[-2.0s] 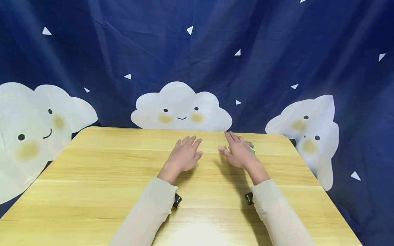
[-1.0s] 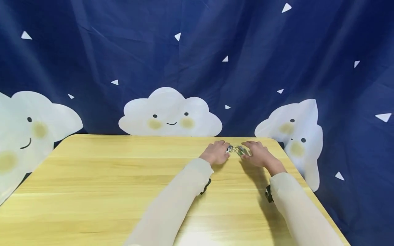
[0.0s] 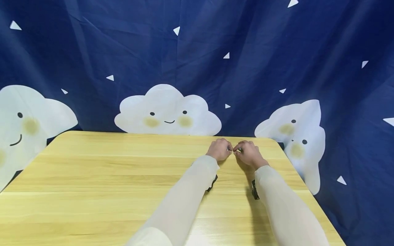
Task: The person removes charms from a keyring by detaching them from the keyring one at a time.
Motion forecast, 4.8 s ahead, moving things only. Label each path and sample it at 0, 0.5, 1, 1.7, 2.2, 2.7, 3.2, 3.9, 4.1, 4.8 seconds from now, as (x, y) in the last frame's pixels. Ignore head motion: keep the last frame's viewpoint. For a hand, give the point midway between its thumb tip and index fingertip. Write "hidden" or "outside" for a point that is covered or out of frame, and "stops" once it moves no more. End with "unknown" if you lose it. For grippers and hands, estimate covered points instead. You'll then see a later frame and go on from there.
gold keyring with panda and grey charms: (233, 150) (233, 151) (235, 150) (229, 147) (217, 149) (197, 153) (169, 157) (169, 159) (167, 157) (165, 156)
green bamboo charm: hidden hidden hidden (231, 151) (221, 149) (205, 153) (181, 157) (181, 159) (179, 157) (178, 157)
left hand: (231, 152) (232, 152) (234, 149) (229, 141) (218, 139) (198, 141) (180, 146) (179, 146) (177, 143) (179, 140)
right hand: (233, 152) (235, 153) (234, 155) (234, 143) (222, 139) (203, 140) (183, 142) stops

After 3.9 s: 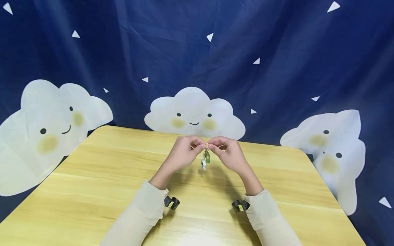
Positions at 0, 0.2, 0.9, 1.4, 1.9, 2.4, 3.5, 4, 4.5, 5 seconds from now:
gold keyring with panda and grey charms: (205, 155) (204, 152) (204, 153) (203, 148) (201, 148) (202, 150) (202, 151) (204, 153) (203, 154) (202, 156)
green bamboo charm: (208, 159) (206, 156) (206, 157) (205, 155) (201, 153) (203, 154) (209, 152) stops
left hand: (204, 147) (203, 143) (205, 141) (204, 138) (203, 136) (204, 137) (201, 137) (202, 140) (201, 141) (201, 143)

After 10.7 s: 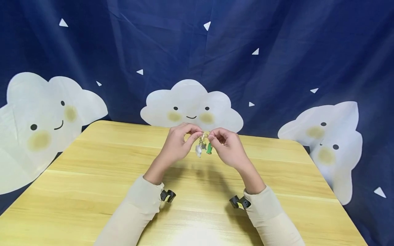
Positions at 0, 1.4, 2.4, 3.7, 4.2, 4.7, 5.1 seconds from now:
green bamboo charm: (209, 148) (211, 148) (210, 147) (213, 148) (216, 157) (217, 153) (217, 150)
right hand: (208, 139) (210, 138) (209, 138) (212, 140) (214, 151) (215, 148) (215, 146)

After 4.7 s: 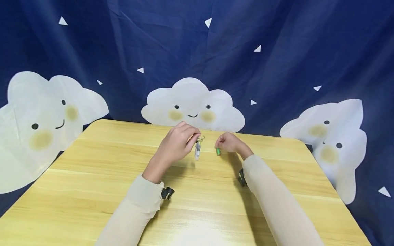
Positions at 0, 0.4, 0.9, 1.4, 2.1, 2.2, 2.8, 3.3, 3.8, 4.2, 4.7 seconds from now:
right hand: (216, 147) (216, 145) (218, 142) (210, 137) (199, 134) stops

